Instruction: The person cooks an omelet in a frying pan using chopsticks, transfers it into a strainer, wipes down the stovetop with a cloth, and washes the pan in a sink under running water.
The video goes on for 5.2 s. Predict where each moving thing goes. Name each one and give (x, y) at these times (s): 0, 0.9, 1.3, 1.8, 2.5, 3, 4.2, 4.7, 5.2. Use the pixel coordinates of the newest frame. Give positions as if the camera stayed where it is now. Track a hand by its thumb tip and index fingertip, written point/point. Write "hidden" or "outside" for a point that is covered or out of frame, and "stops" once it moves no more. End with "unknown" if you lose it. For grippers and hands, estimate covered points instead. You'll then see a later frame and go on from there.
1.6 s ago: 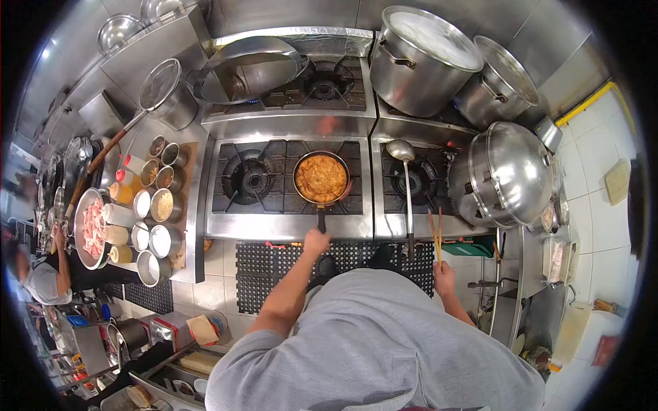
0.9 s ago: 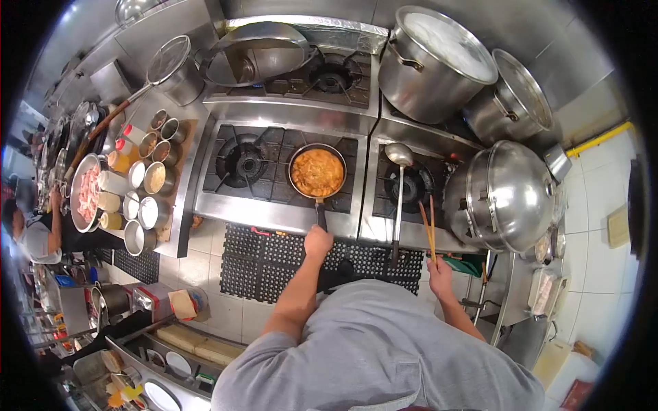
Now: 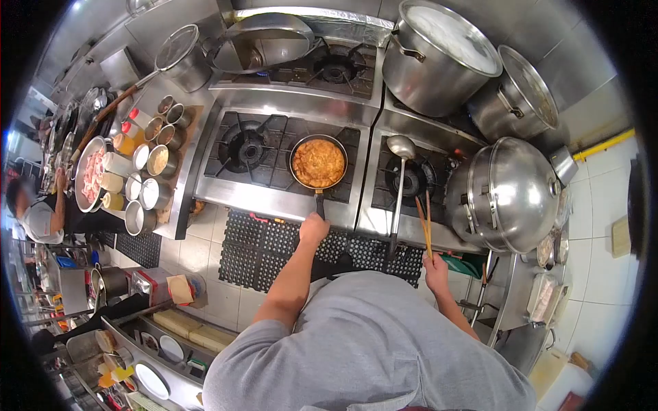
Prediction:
golden-brown omelet: (318, 163) (313, 164) (312, 162) (316, 157) (314, 156) (313, 152) (303, 153) (295, 158) (287, 162)
long wooden chopstick: (423, 223) (431, 225) (430, 226) (426, 229) (389, 199) (323, 164) (268, 162) (280, 179) (317, 188)
long wooden chopstick: (429, 221) (437, 223) (436, 224) (433, 227) (393, 197) (327, 166) (338, 180) (342, 160) (333, 161)
left hand: (327, 222)/(316, 221) (311, 219)/(299, 217) (277, 204)/(272, 205) (278, 202)/(272, 201) (310, 213)/(299, 214) (337, 215)/(340, 210) (255, 173)/(254, 174) (268, 189)/(266, 189) (287, 190)/(279, 183)
right hand: (425, 256)/(427, 262) (432, 256)/(433, 263) (431, 256)/(433, 263) (429, 260)/(430, 266) (395, 232)/(396, 240) (330, 194)/(326, 205) (359, 191)/(357, 187) (355, 174)/(357, 171) (338, 186)/(340, 189)

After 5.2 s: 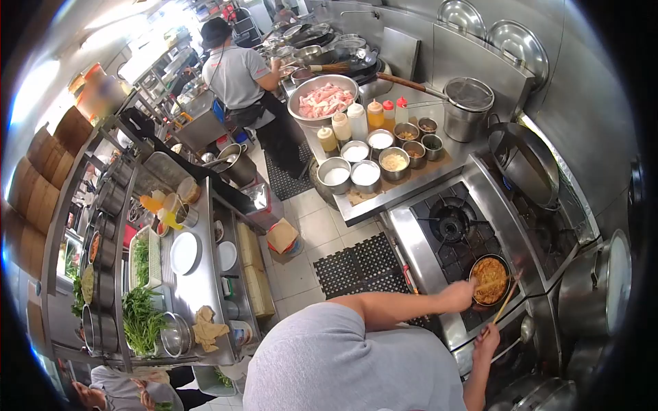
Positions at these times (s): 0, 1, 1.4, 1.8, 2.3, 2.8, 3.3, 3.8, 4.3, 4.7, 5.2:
small black frying pan: (489, 281) (489, 280) (414, 309) (357, 248) (332, 280) (397, 329) (486, 288) (488, 283) (486, 281) (488, 282) (492, 283)
golden-brown omelet: (488, 281) (490, 283) (416, 314) (360, 267) (334, 290) (398, 335) (489, 290) (490, 284) (487, 281) (490, 282) (502, 285)
long wooden chopstick: (479, 311) (493, 365) (479, 374) (452, 370) (443, 375) (467, 372) (480, 373) (494, 328) (494, 317) (495, 317) (499, 289)
long wooden chopstick: (504, 305) (496, 367) (480, 377) (455, 372) (447, 377) (470, 375) (482, 377) (494, 337) (493, 327) (492, 328) (500, 301)
left hand: (470, 296)/(470, 287) (458, 311)/(452, 310) (386, 351)/(378, 355) (286, 346)/(263, 336) (320, 336)/(314, 344) (378, 371)/(371, 376) (456, 317)/(447, 319) (456, 309)/(446, 308) (454, 309)/(444, 310) (458, 306)/(447, 306) (477, 317)/(479, 319)
right hand: (490, 322)/(488, 325) (475, 378)/(467, 382) (464, 389)/(459, 393) (441, 388)/(436, 394) (433, 391)/(429, 396) (455, 389)/(451, 394) (465, 392)/(461, 397) (477, 346)/(472, 353) (478, 335)/(472, 343) (479, 336)/(473, 343) (485, 308)/(476, 311)

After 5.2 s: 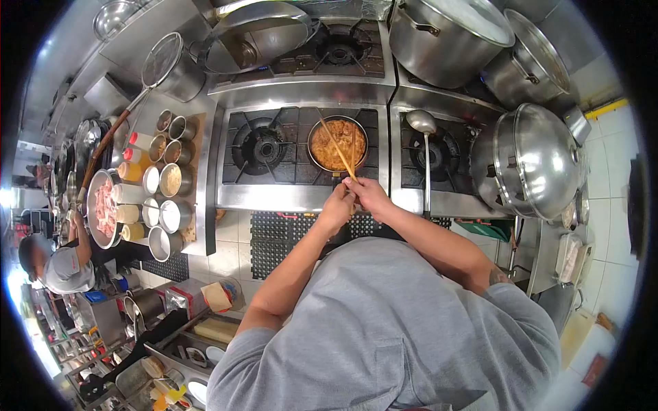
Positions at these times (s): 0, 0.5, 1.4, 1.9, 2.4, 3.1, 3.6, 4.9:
long wooden chopstick: (338, 151) (325, 177) (324, 175) (294, 159) (308, 170) (322, 176) (291, 156) (328, 176)
long wooden chopstick: (353, 156) (375, 145) (373, 146) (375, 168) (376, 163) (374, 142) (372, 163) (369, 139)
left hand: (354, 191)/(358, 188) (311, 182)/(309, 183) (310, 179)/(307, 181) (278, 168)/(275, 171) (291, 178)/(288, 180) (307, 182)/(304, 184) (274, 167)/(272, 170) (317, 181)/(314, 181)
right hand: (348, 179)/(346, 189) (392, 160)/(390, 158) (389, 162)/(388, 158) (394, 182)/(394, 182) (391, 179)/(392, 177) (390, 159)/(389, 157) (393, 179)/(392, 177) (384, 153)/(384, 151)

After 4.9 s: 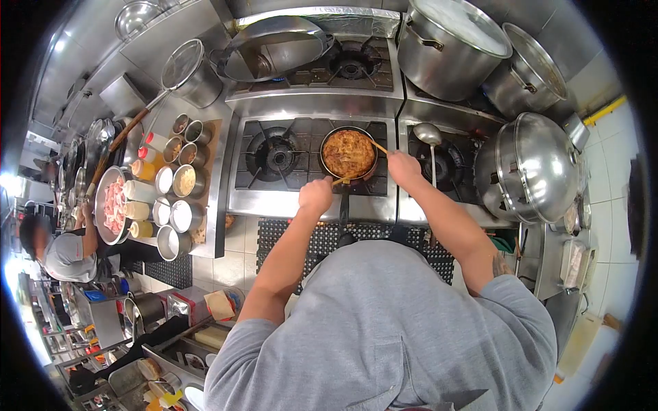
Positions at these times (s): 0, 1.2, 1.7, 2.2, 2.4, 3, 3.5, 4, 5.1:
long wooden chopstick: (340, 181) (295, 201) (300, 203) (313, 186) (316, 184) (320, 184) (327, 192) (330, 195) (321, 191)
long wooden chopstick: (379, 147) (350, 159) (361, 130) (355, 172) (354, 160) (351, 126) (379, 167) (338, 158) hidden
left hand: (330, 185)/(327, 186) (287, 224)/(285, 226) (294, 228)/(292, 233) (337, 211)/(327, 218) (340, 212)/(330, 218) (345, 214)/(333, 215) (346, 220)/(335, 219) (347, 219)/(335, 219) (340, 217)/(331, 224)
right hand: (394, 160)/(393, 159) (366, 159)/(365, 157) (381, 134)/(380, 132) (371, 168)/(372, 166) (352, 154)/(352, 151) (366, 122)/(364, 120) (395, 162)/(397, 157) (349, 147)/(349, 143) (363, 161)/(363, 159)

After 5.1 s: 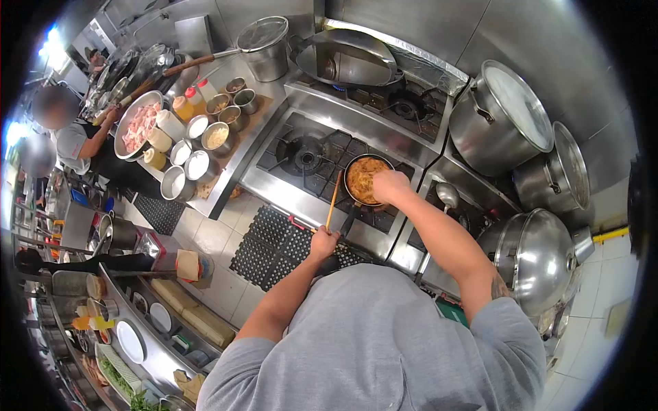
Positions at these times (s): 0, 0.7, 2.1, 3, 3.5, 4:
long wooden chopstick: (333, 202) (324, 203) (331, 204) (337, 188) (357, 200) (339, 178)
long wooden chopstick: hidden (397, 183) (403, 195) (404, 201) (406, 192) (404, 208)
left hand: (339, 233)/(328, 236) (329, 235)/(322, 238) (331, 221)/(326, 230) (322, 186)/(320, 188) (345, 201)/(345, 200) (326, 183)/(323, 182)
right hand: (382, 191)/(383, 189) (408, 186)/(410, 186) (417, 201)/(421, 200) (413, 221)/(413, 218) (414, 213)/(414, 210) (415, 229)/(415, 224)

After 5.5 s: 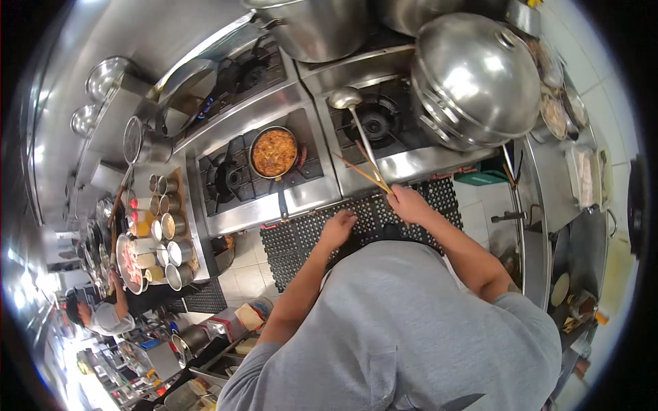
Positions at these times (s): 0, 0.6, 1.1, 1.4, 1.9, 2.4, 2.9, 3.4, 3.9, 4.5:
long wooden chopstick: (362, 173) (439, 204) (480, 224) (457, 246) (456, 235) (456, 236) (451, 230) stops
long wooden chopstick: (373, 169) (445, 202) (483, 222) (462, 245) (459, 234) (459, 235) (455, 229) stops
left hand: (353, 218)/(351, 217) (290, 226)/(284, 229) (286, 206)/(282, 206) (295, 210)/(286, 207) (299, 205)/(290, 208) (293, 209)/(284, 212) (285, 205)/(278, 205) (289, 206)/(281, 208) stops
right hand: (390, 195)/(395, 196) (467, 291)/(469, 291) (473, 260)/(474, 260) (465, 274)/(466, 272) (457, 262)/(459, 264) (461, 264)/(460, 262) (457, 259)/(460, 258) (456, 264)/(458, 261) (450, 258)/(451, 262) (454, 260)/(454, 258)

